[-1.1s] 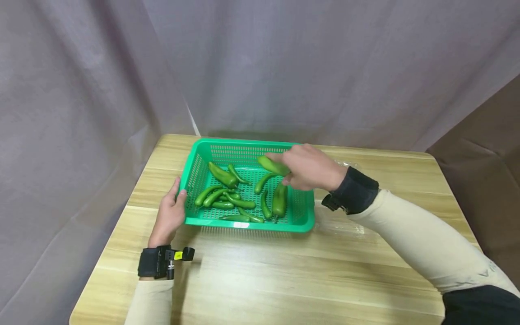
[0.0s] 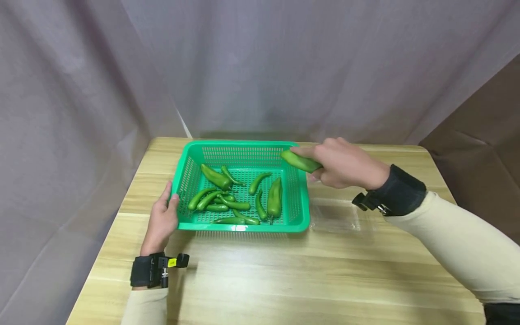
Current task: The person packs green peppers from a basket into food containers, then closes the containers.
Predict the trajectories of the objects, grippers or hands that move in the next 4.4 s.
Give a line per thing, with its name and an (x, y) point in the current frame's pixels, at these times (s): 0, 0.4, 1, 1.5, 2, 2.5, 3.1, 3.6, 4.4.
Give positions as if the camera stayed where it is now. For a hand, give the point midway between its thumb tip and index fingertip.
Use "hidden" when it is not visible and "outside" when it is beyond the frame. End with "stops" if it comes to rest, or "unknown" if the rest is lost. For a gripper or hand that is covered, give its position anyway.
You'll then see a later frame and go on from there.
long green pepper: (302, 162) (312, 161) (323, 159) (332, 161) (340, 163) (345, 166) (348, 171) (349, 175) (348, 177)
right hand: (308, 166) (315, 162) (325, 163) (335, 164) (344, 166) (352, 169) (352, 175) (353, 178) (354, 181)

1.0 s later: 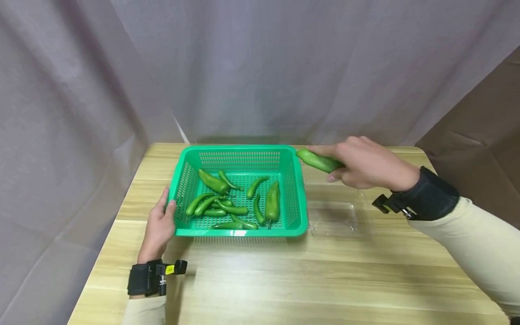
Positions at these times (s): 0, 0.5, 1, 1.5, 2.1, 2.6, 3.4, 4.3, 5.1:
long green pepper: (320, 162) (329, 163) (337, 165) (342, 168) (346, 174) (347, 177) (346, 179) (343, 184) (338, 192)
right hand: (322, 165) (332, 167) (342, 168) (350, 171) (350, 177) (351, 180) (352, 183) (349, 187) (344, 193)

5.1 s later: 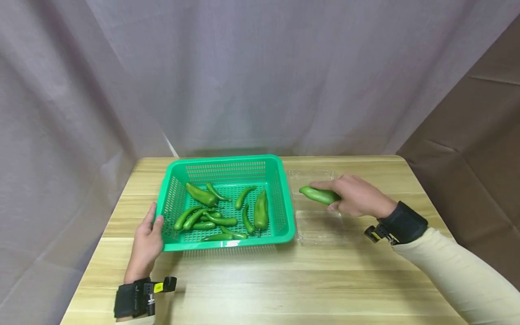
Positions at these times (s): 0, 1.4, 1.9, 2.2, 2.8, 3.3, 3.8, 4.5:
long green pepper: (321, 196) (318, 203) (316, 207) (315, 208) (313, 210) stops
right hand: (327, 196) (326, 207) (326, 209) (325, 210) (323, 212) stops

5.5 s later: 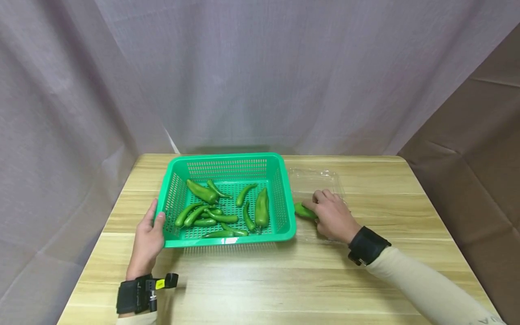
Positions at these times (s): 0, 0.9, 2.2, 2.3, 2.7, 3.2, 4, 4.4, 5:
right hand: (321, 209) (318, 207) (318, 207) (319, 208) (319, 208) (320, 206) (315, 182) (285, 169) (239, 179)

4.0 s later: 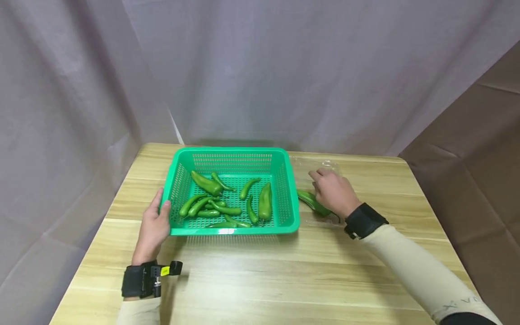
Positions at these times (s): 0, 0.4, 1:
right hand: (319, 180) (290, 165) (244, 173)

